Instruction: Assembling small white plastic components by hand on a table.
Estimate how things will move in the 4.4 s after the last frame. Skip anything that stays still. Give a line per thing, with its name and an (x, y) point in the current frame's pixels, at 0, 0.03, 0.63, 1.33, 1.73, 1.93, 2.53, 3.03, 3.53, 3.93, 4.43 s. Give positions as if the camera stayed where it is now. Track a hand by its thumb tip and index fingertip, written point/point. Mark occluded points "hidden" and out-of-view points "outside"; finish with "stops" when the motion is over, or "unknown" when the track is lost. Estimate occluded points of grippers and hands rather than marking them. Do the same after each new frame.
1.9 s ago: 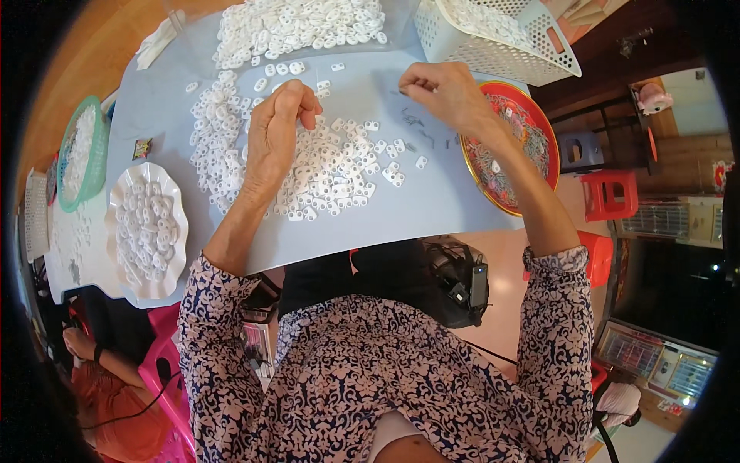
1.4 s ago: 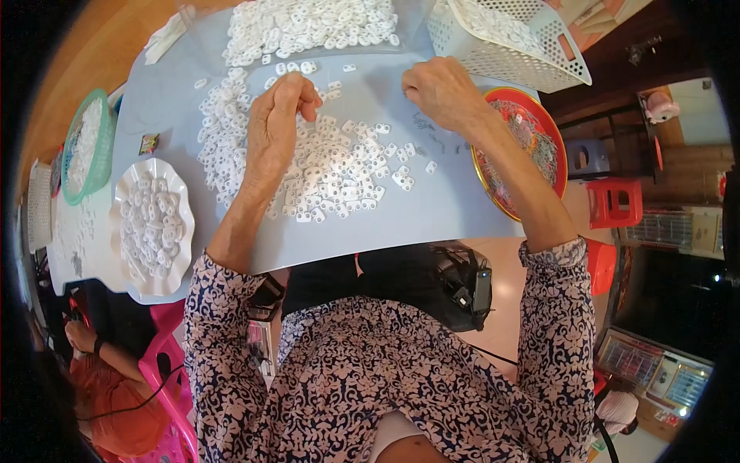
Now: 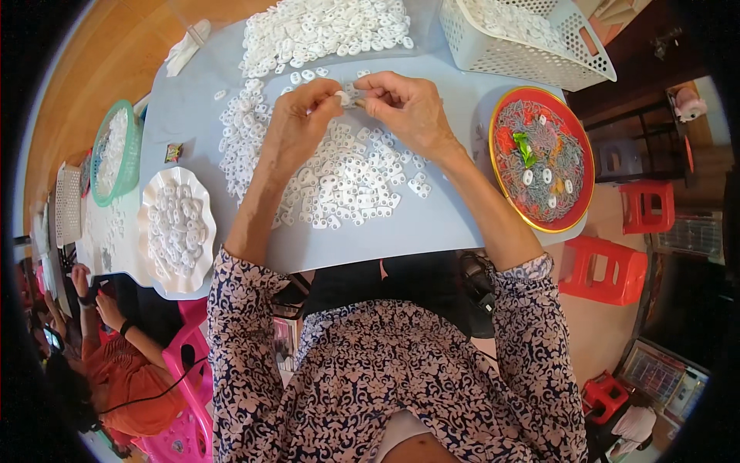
white oval plastic shell: (343, 98) (344, 99) (345, 100) (359, 112) stops
white two-hole plastic insert: (340, 96) (340, 96) (340, 96) (340, 96) (340, 96) (348, 93) (372, 85) (367, 88) stops
left hand: (335, 103)/(339, 96) (338, 105)/(341, 98) (338, 105)/(341, 100) (342, 84)/(340, 83) (358, 75)/(355, 76) (375, 92)/(370, 90) (369, 89)/(378, 93) stops
right hand: (366, 100)/(360, 88) (365, 101)/(359, 89) (375, 80)/(372, 80) (380, 81)/(376, 76) (391, 73)/(389, 68) (399, 66)/(396, 62) (384, 76)/(383, 68) (387, 73)/(384, 65) (387, 72)/(387, 64) (380, 78)/(381, 69) (378, 76)/(378, 61)

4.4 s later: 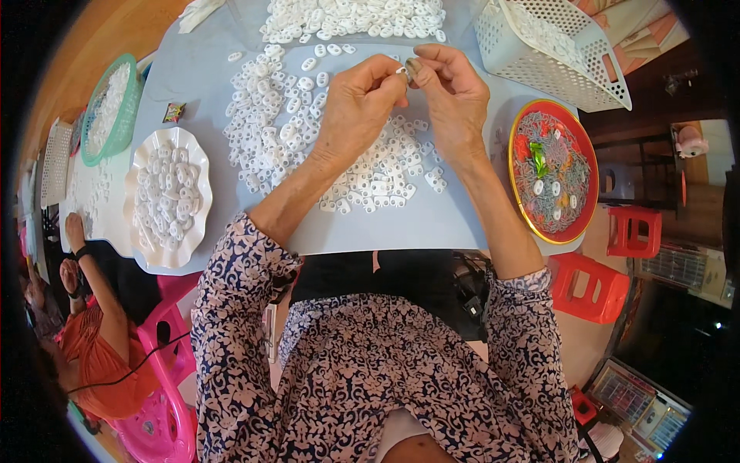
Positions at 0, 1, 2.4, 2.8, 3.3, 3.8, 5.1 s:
white two-hole plastic insert: (402, 73) (400, 77) (417, 66) (411, 66) (401, 75) (396, 82) (393, 79)
white oval plastic shell: hidden hidden hidden (319, 80) (379, 79) (380, 66) (390, 68)
left hand: (401, 80)/(408, 88) (396, 82)/(403, 91) (297, 73)/(297, 74) (311, 88)/(311, 83) (369, 76)/(371, 80) (369, 60)/(379, 73) (384, 72)/(399, 71)
right hand: (412, 66)/(413, 51) (414, 70)/(408, 78) (419, 68)/(412, 64) (416, 69)/(408, 64) (410, 75)/(399, 72) (403, 83)/(396, 68) (405, 79)/(396, 67)

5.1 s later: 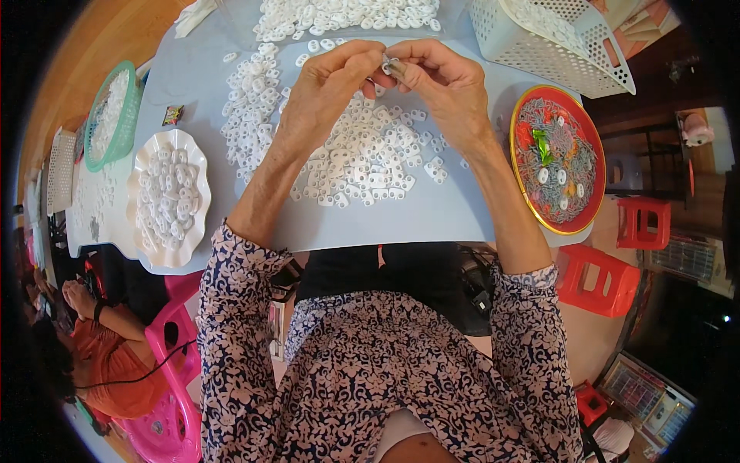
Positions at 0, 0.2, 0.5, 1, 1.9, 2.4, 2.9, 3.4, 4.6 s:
white oval plastic shell: (383, 57) (371, 59) (372, 55) (378, 55) (388, 59) (386, 65) (391, 73) (393, 73) hidden
left hand: (377, 61)/(393, 60) (367, 55)/(381, 55) (365, 58)/(370, 56) (366, 57)/(372, 50) (370, 56)/(381, 66) (372, 60)/(373, 86) (377, 64)/(377, 91) (379, 65)/(380, 94) (321, 40)/(342, 52)
right hand: (399, 67)/(389, 55) (401, 68)/(395, 55) (401, 72)/(393, 56) (400, 72)/(394, 52) (397, 73)/(391, 53) (378, 88)/(382, 58) (382, 85)/(392, 73) (397, 73)/(390, 72) (386, 62)/(382, 56)

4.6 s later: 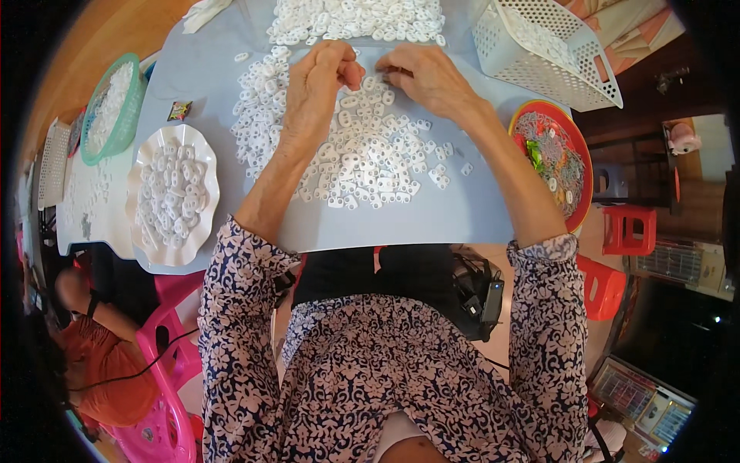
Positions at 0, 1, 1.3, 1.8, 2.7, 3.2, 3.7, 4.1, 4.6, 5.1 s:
left hand: (337, 48)/(354, 61) (350, 51)/(361, 67) (352, 53)/(362, 67) (366, 63)/(371, 76) (369, 70)/(374, 79) (373, 71)/(380, 79) (371, 66)/(385, 79) (384, 74)/(393, 86) (374, 74)/(382, 94) (380, 76)/(389, 96)
right hand: (392, 73)/(388, 67) (395, 82)/(391, 77) (401, 82)/(395, 75) (404, 94)/(402, 85) (393, 77)/(388, 82) (392, 70)/(386, 75) (398, 75)/(390, 68) (397, 61)/(396, 70) (461, 106)/(458, 102) (437, 96)/(437, 92)

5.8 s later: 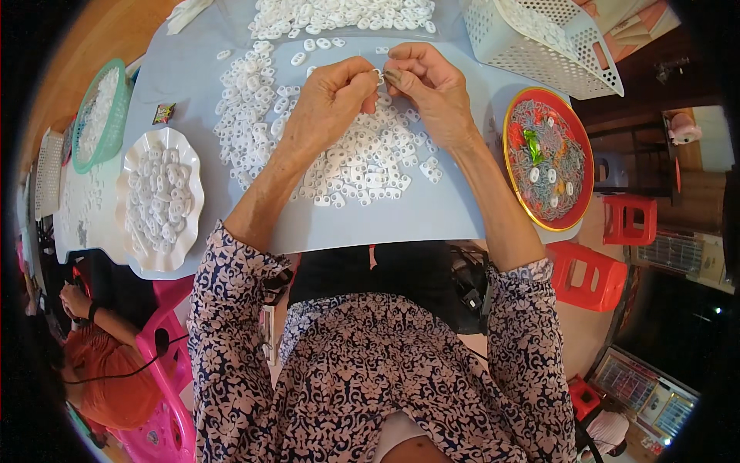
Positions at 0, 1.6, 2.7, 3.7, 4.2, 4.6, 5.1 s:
white two-hole plastic insert: (378, 76) (384, 80) (390, 79) (394, 67) (411, 55) (407, 59) (402, 66)
white oval plastic shell: hidden hidden hidden hidden (385, 91) (391, 74) (376, 58)
left hand: (371, 76)/(372, 97) (378, 81)/(375, 103) (385, 84)/(386, 99) (375, 72)/(382, 86) (375, 95)/(382, 87) (383, 79)/(387, 79) (375, 58)/(382, 61)
right hand: (393, 72)/(389, 57) (396, 75)/(393, 77) (400, 70)/(396, 78) (404, 61)/(398, 67) (417, 57)/(409, 52) (416, 58)/(403, 58) (411, 64)/(398, 58)

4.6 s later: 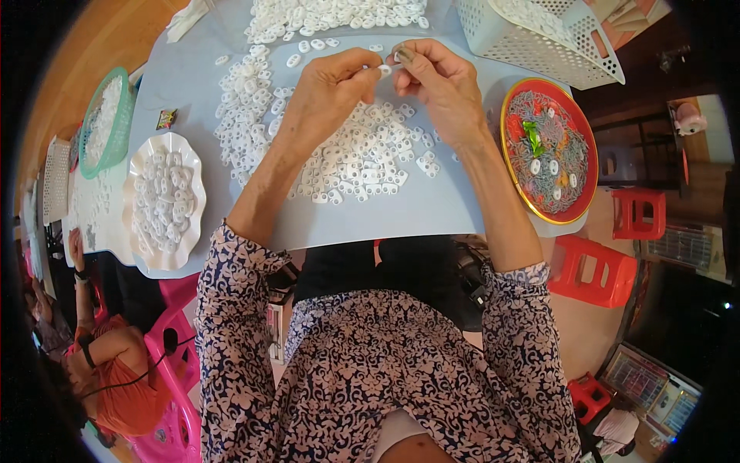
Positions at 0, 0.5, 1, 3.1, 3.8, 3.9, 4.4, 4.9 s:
white two-hole plastic insert: (398, 56) (392, 62) (380, 78) (385, 72) (386, 75) (384, 76) (391, 78) (385, 70)
white oval plastic shell: (383, 71) (366, 56) (371, 56) (386, 60) (386, 65) (383, 66) (391, 73) (385, 66)
left hand: (376, 76)/(380, 76) (364, 56)/(373, 58) (361, 57)/(373, 57) (371, 61)/(375, 85) (372, 64)/(372, 87) (372, 66)/(372, 87) (376, 71)/(374, 93) (372, 67)/(373, 87)
right hand: (406, 53)/(394, 54) (401, 60)/(389, 55) (387, 76)/(385, 55) (390, 74)/(391, 51) (380, 86)/(381, 56) (379, 87)/(380, 57) (379, 89)/(390, 68) (394, 66)/(385, 62)

